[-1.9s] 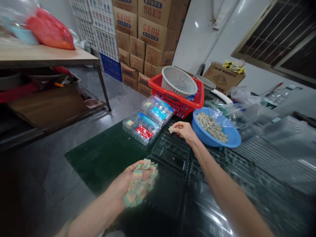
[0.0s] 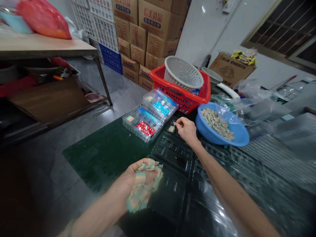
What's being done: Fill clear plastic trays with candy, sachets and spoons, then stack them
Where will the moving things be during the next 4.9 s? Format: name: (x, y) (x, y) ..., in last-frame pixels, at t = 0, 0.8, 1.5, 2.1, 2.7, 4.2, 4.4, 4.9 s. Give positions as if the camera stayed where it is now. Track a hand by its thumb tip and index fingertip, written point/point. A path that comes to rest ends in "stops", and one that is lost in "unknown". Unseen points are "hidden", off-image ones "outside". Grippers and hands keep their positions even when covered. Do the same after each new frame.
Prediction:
handful of striped candy pieces: (144, 185) (145, 185) (144, 186) (147, 174) (154, 185) (156, 185) (155, 184) (134, 181)
striped candy piece: hidden hidden hidden hidden hidden (173, 172) (175, 168) (185, 150)
left hand: (156, 173)/(152, 169) (157, 174)/(153, 170) (157, 174)/(154, 169) (155, 164)/(155, 157) (166, 175)/(167, 167) (168, 176)/(168, 167) (167, 175)/(167, 167) (145, 170)/(148, 161)
right hand: (177, 123)/(176, 125) (172, 128)/(173, 131) (171, 128)/(173, 129) (171, 142)/(165, 135) (176, 168)/(173, 171) (175, 173)/(175, 173) (179, 169)/(179, 170) (188, 152)/(187, 150)

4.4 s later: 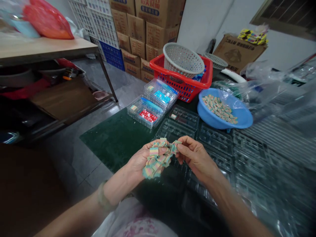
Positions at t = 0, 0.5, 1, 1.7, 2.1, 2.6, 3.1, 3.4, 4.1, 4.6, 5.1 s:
handful of striped candy pieces: (157, 159) (139, 156) (130, 157) (131, 157) (131, 157) (136, 156) (142, 160) (145, 162) (135, 160) (123, 159) (120, 160)
striped candy piece: (175, 146) (184, 132) (163, 133) (164, 133) (163, 135) stops
striped candy piece: hidden hidden hidden hidden hidden hidden hidden (155, 147) (169, 141) (153, 152) (146, 167)
left hand: (168, 151)/(168, 146) (148, 147)/(150, 141) (140, 148)/(135, 144) (141, 148)/(139, 142) (142, 148)/(138, 141) (145, 147)/(145, 140) (153, 155)/(156, 146) (156, 159)/(159, 149) (145, 151)/(150, 141) (131, 151)/(135, 140) (127, 154)/(131, 141)
right hand: (178, 146)/(178, 147) (186, 132)/(186, 132) (164, 132)/(164, 133) (168, 129)/(166, 131) (166, 132)/(166, 136) (165, 134)/(163, 136) (153, 148)/(150, 143) (156, 147)/(157, 150) (171, 139)/(171, 141) (154, 151)/(156, 154) (145, 165)/(149, 169)

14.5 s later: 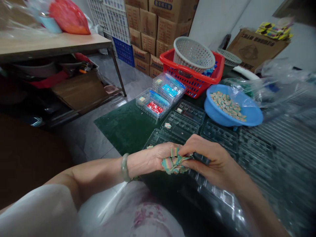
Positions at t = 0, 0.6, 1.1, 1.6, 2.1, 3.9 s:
handful of striped candy pieces: (173, 165) (172, 164) (163, 141) (156, 138) (150, 137) (170, 153)
striped candy piece: hidden (175, 155) (234, 129) (214, 129) (207, 132) (210, 133)
right hand: (186, 161)/(181, 160) (180, 156)/(178, 157) (236, 129)/(239, 130) (217, 129)/(219, 130) (209, 131)/(206, 131) (178, 157)/(168, 155)

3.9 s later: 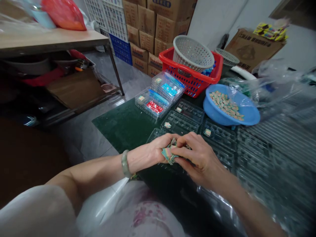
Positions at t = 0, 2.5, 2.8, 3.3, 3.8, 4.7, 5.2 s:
handful of striped candy pieces: (170, 153) (179, 146) (168, 139) (169, 141) (165, 143) (155, 127) (178, 147)
striped candy piece: hidden (211, 140) (208, 178) (187, 189) (187, 187) stops
left hand: (182, 140)/(180, 142) (186, 136)/(189, 137) (175, 128)/(179, 127) (174, 131)/(179, 130) (171, 133)/(175, 131) (158, 116)/(165, 117) (185, 135)/(188, 136)
right hand: (179, 157)/(169, 154) (214, 144)/(211, 139) (211, 178)/(207, 177) (192, 186)/(188, 191) (193, 187)/(188, 191) (196, 191)/(186, 185) (187, 164)/(183, 146)

